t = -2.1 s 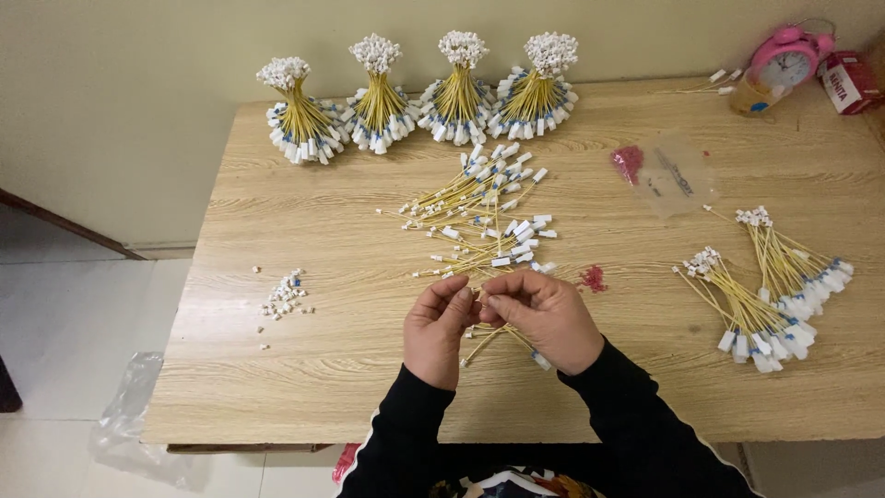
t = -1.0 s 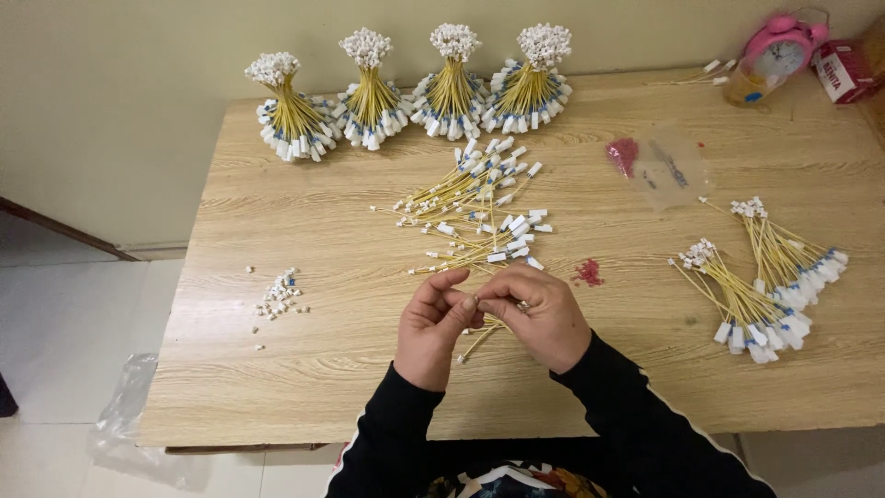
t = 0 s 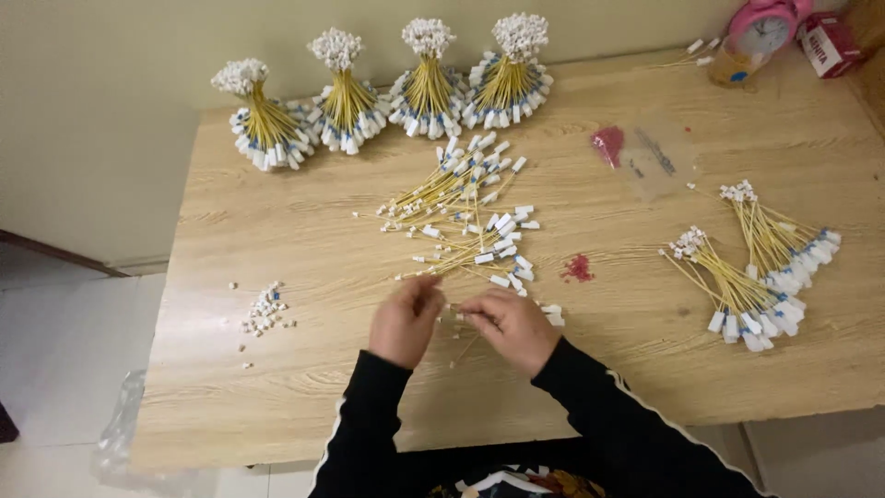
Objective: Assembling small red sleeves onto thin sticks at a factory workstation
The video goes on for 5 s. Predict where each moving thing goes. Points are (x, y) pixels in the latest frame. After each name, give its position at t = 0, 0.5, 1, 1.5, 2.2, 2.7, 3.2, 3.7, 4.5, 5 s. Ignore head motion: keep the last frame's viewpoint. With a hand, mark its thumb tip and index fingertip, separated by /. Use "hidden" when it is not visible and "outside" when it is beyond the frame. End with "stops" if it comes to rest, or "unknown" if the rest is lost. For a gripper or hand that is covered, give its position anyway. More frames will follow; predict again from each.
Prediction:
yellow stick with white ends: (506, 308) (511, 332) (511, 332) (511, 332) hidden hidden hidden hidden hidden hidden
yellow stick with white ends: hidden hidden (490, 238) (476, 249) (479, 275) (482, 285) (486, 288) (486, 293) (507, 315) hidden
left hand: (445, 300)/(440, 284) (490, 248)/(480, 235) (469, 252)/(469, 240) (431, 269)/(437, 252) (446, 297)/(448, 286) (447, 303)/(442, 289) (457, 308)/(450, 290) (455, 310)/(448, 289) (441, 287)/(440, 282) (487, 222)/(477, 218)
right hand: (471, 317)/(462, 310) (589, 286)/(586, 275) (562, 285)/(565, 281) (524, 288)/(526, 284) (463, 304)/(459, 293) (455, 306)/(454, 300) (462, 308)/(460, 301) (461, 310)/(461, 306) (469, 327)/(460, 322) (568, 278)/(570, 267)

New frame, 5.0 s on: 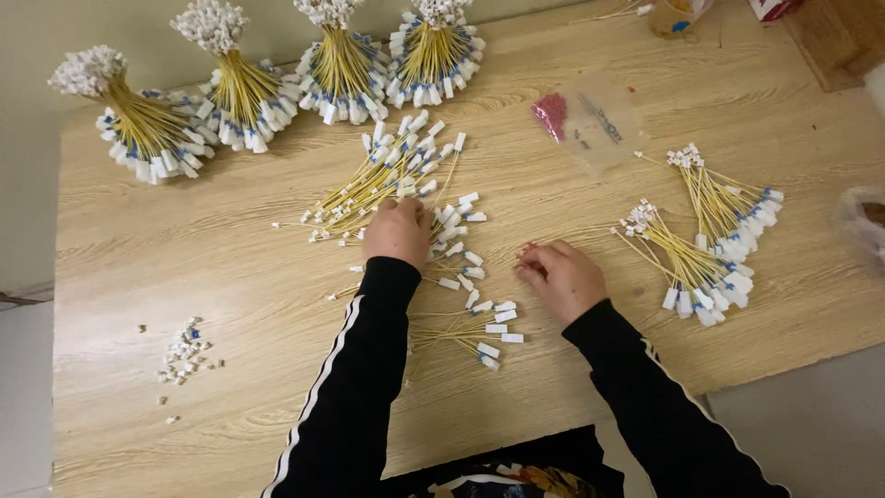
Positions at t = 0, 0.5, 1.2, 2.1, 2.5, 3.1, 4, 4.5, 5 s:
yellow stick with white ends: hidden (443, 191) (425, 277) (442, 348) (443, 345) (442, 344) (444, 342) (455, 326) hidden
left hand: (430, 217)/(419, 213) (429, 229)/(422, 222) (387, 292)/(386, 277) (409, 346)/(396, 318) (407, 347)/(393, 321) (407, 348)/(393, 318) (411, 362)/(396, 329) (373, 266)/(372, 251) (378, 218)/(379, 210)
right hand: (523, 271)/(523, 259) (507, 271)/(515, 267) (452, 305)/(450, 287) (410, 370)/(408, 361) (417, 366)/(415, 357) (415, 363)/(415, 347) (424, 370)/(414, 363) (404, 343)/(397, 339) (547, 256)/(545, 243)

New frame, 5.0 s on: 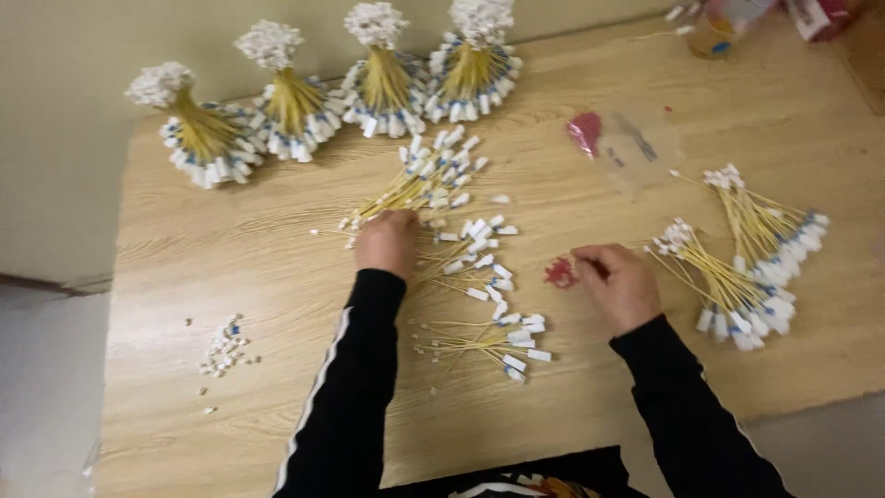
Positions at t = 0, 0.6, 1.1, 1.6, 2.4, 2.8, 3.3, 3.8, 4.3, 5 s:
yellow stick with white ends: hidden (441, 271) (446, 277) (448, 284) (441, 283) (443, 284) (451, 301) (459, 321) (466, 331) (474, 347)
left hand: (412, 224)/(413, 216) (391, 304)/(389, 292) (416, 324)/(417, 311) (411, 327)/(414, 319) (410, 327)/(417, 318) (411, 326)/(418, 317) (420, 328)/(427, 322) (423, 338)/(414, 319) (431, 343)/(417, 317) (444, 368)/(431, 338)
right hand: (578, 267)/(576, 254) (550, 283)/(551, 273) (541, 273)/(554, 269) (548, 272)/(553, 263) (576, 297)/(563, 289) (562, 295)/(562, 285) (526, 311)/(531, 294) (446, 350)/(437, 342) (443, 357)/(444, 350) (454, 375)/(443, 370)

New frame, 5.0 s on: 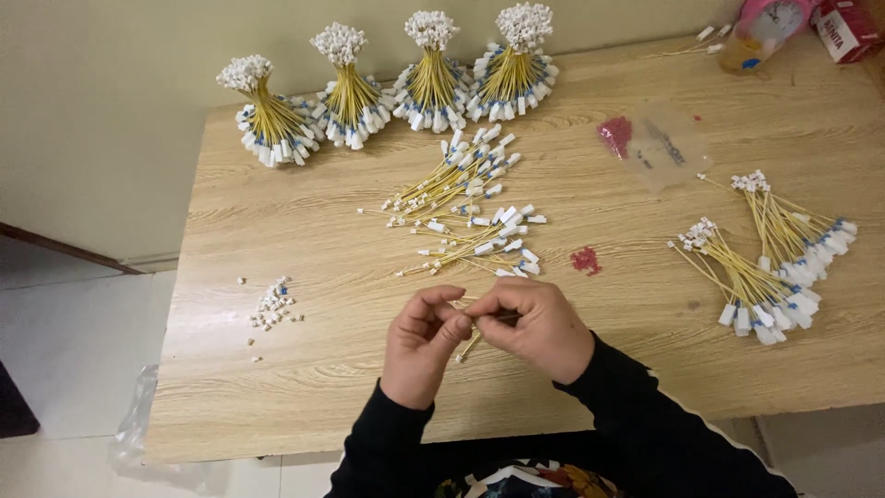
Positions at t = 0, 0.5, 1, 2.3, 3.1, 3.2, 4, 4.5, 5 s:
yellow stick with white ends: hidden hidden hidden (482, 261) (488, 273) (488, 274) (499, 297) (499, 293) (495, 319)
left hand: (469, 320)/(459, 294) (453, 241)/(447, 230) (453, 207)/(450, 199) (448, 286)/(449, 284) (446, 289)/(445, 281) (449, 292)/(446, 283) (466, 298)/(461, 284) (461, 300)/(454, 281) (461, 319)/(460, 307)
right hand: (479, 323)/(470, 316) (491, 307)/(481, 300) (614, 266)/(613, 253) (533, 287)/(531, 268) (476, 296)/(469, 285) (477, 294)/(470, 286) (477, 303)/(478, 297) (481, 310)/(474, 300) (518, 299)/(507, 287)

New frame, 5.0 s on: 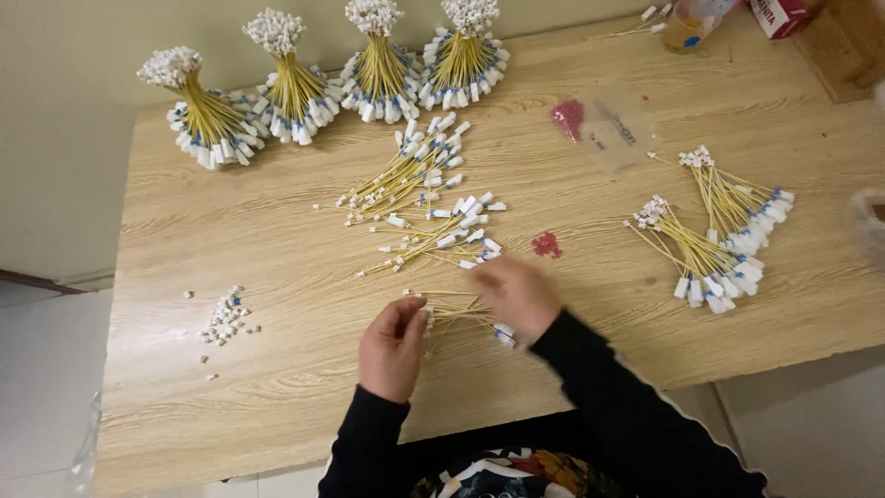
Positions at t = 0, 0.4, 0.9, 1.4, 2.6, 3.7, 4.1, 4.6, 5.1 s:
yellow stick with white ends: hidden hidden hidden (436, 245) (471, 289) (476, 298) hidden hidden hidden
yellow stick with white ends: hidden hidden hidden hidden hidden hidden hidden (419, 157) (439, 240)
left hand: (427, 315)/(425, 303) (381, 273)/(376, 263) (404, 262)/(398, 256) (400, 264)/(405, 253) (440, 297)/(428, 272) (427, 303)/(428, 283) (440, 218)/(423, 210) (401, 195)/(396, 196) (399, 273)/(405, 260)
right hand: (483, 290)/(471, 279) (551, 260)/(557, 253) (550, 251)/(557, 246) (477, 263)/(472, 256) (443, 298)/(443, 286) (446, 312)/(436, 307) (538, 250)/(532, 242) (555, 265)/(544, 258) (547, 271)/(552, 263)

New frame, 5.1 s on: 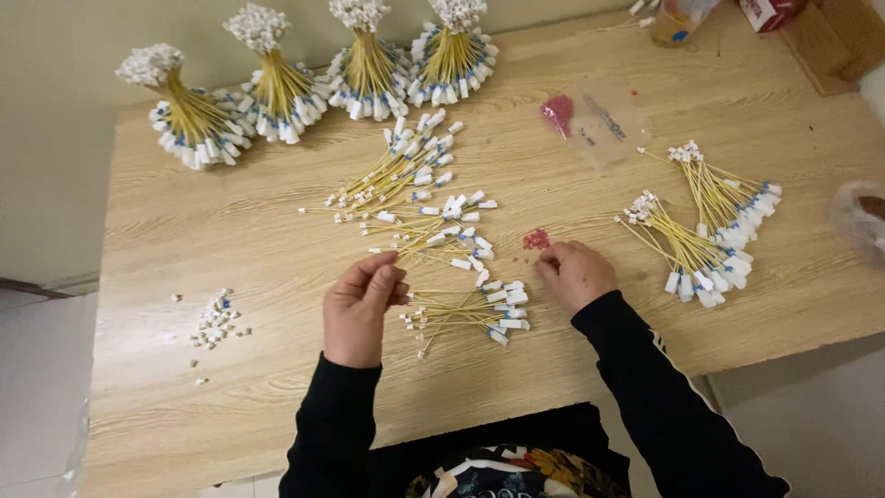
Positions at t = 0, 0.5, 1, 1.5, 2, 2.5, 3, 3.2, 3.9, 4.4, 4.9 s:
yellow stick with white ends: (429, 235) (426, 247) (423, 251) (440, 268) (438, 268) (440, 269) (440, 274) (445, 277) (466, 297) (460, 296) hidden
left hand: (389, 270)/(395, 256) (388, 276)/(398, 271) (389, 280)/(394, 278) (407, 286)/(413, 291) (403, 282)/(399, 283) (405, 282)/(400, 282) (403, 284)/(398, 282) (405, 284)/(401, 283) (406, 303)/(401, 299) (383, 284)/(380, 270) (351, 276)/(345, 271)
right hand: (538, 264)/(543, 257) (533, 259)/(538, 251) (440, 299)/(434, 282) (420, 291)/(418, 289) (421, 297)/(417, 298) (420, 297)/(419, 289) (417, 298)/(413, 296) (424, 300)/(423, 293) (428, 315)/(420, 305) (421, 304)/(414, 296) (546, 269)/(542, 259)

